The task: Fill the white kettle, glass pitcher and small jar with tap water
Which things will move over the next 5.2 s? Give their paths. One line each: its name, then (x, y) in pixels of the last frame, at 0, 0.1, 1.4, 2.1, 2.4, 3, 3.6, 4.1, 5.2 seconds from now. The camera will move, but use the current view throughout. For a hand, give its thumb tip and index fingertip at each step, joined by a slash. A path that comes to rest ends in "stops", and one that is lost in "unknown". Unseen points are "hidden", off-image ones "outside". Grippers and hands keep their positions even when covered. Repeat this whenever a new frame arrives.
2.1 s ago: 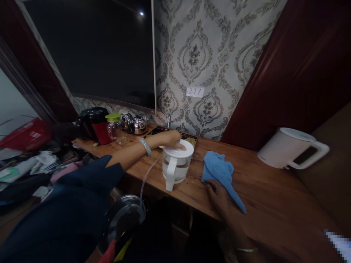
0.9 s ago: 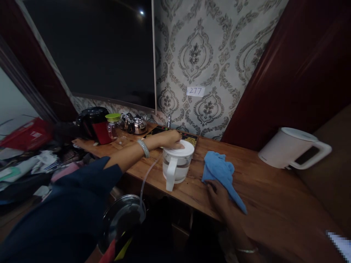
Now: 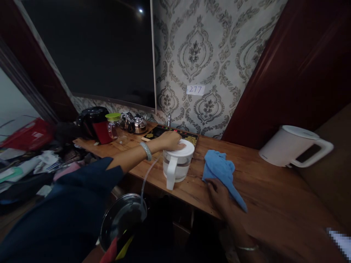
left hand: (184, 146)/(176, 144) (184, 146)/(176, 144) (183, 144)/(180, 141) (178, 148)/(182, 144) (178, 147)/(183, 145) (177, 149)/(182, 146) (178, 150)/(181, 148) (187, 152)/(193, 142) (191, 157)/(194, 147)

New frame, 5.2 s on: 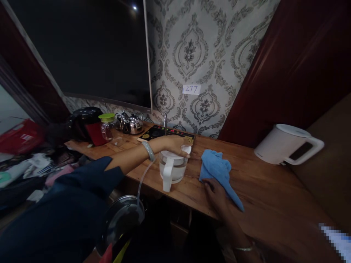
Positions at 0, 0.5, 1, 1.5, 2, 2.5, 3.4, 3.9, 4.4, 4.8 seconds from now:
left hand: (187, 158)/(191, 148) (172, 141)/(174, 138) (171, 169)/(166, 164) (173, 168)/(167, 163) stops
right hand: (206, 183)/(201, 181) (207, 176)/(203, 172) (186, 148)/(186, 140) (168, 147)/(174, 142) (170, 143)/(175, 140) (171, 143)/(175, 141) stops

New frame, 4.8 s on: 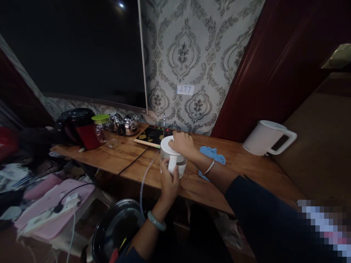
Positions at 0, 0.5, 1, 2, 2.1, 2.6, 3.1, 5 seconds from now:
blue cleaning cloth: (212, 158) (212, 158) (212, 158) (212, 166) (211, 166) (214, 160) (204, 166) (263, 165)
right hand: (173, 141)/(174, 137) (173, 141)/(173, 139) (166, 143)/(168, 136) (204, 156)/(205, 147) (206, 165)/(208, 155) (211, 170)/(207, 165) (197, 181)/(199, 164) (255, 175)/(257, 169)

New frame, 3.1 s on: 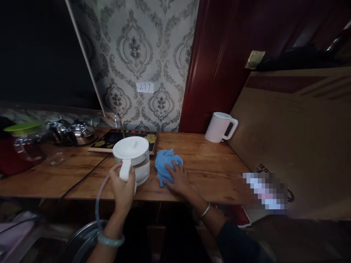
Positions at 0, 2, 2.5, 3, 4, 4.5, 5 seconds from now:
blue cleaning cloth: (167, 165) (218, 152) (160, 176) (209, 163) (203, 178) (200, 191) (129, 235)
right hand: (165, 181)/(166, 164) (214, 162)/(215, 157) (159, 195)/(157, 180) (206, 171)/(208, 163) (205, 178)/(202, 173) (203, 195)/(200, 189) (147, 212)/(141, 198)

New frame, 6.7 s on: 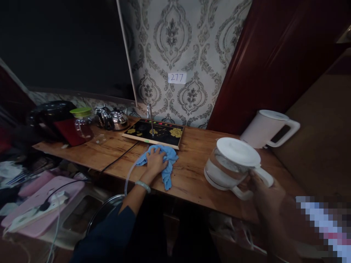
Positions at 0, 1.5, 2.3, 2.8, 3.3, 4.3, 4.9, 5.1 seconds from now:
blue cleaning cloth: (162, 160) (160, 148) (164, 166) (179, 180) (165, 159) (134, 160) (142, 148) (145, 152)
left hand: (166, 160)/(166, 156) (155, 146)/(154, 139) (162, 168)/(162, 153) (171, 189)/(180, 176) (159, 163)/(166, 154) (126, 166)/(128, 157) (136, 154)/(137, 145) (139, 159)/(142, 154)

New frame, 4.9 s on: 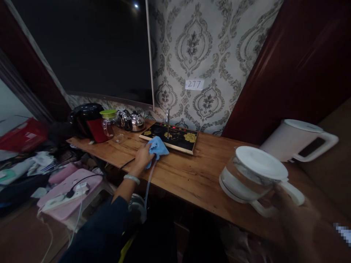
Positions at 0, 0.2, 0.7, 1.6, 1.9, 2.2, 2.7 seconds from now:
blue cleaning cloth: (157, 149) (160, 153) (146, 173) (193, 170) (181, 158) (182, 150) (179, 154)
left hand: (152, 154)/(152, 146) (154, 159)/(157, 155) (137, 179)/(141, 174) (185, 174)/(194, 167) (171, 163)/(177, 151) (176, 159)/(179, 149) (173, 161)/(178, 152)

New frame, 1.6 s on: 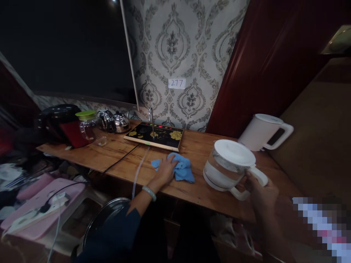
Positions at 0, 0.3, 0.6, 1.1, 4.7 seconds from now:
glass pitcher with white lid and handle: (229, 167) (229, 168) (228, 166) (228, 167) (235, 131)
blue cleaning cloth: (179, 167) (167, 157) (168, 149) (165, 153) (168, 175)
left hand: (172, 172)/(180, 164) (157, 163)/(163, 151) (163, 158)/(165, 148) (159, 161)/(164, 151) (159, 184)/(166, 172)
right hand: (244, 169)/(248, 174) (244, 170)/(248, 174) (244, 170)/(249, 174) (245, 171)/(248, 174) (242, 135)/(246, 135)

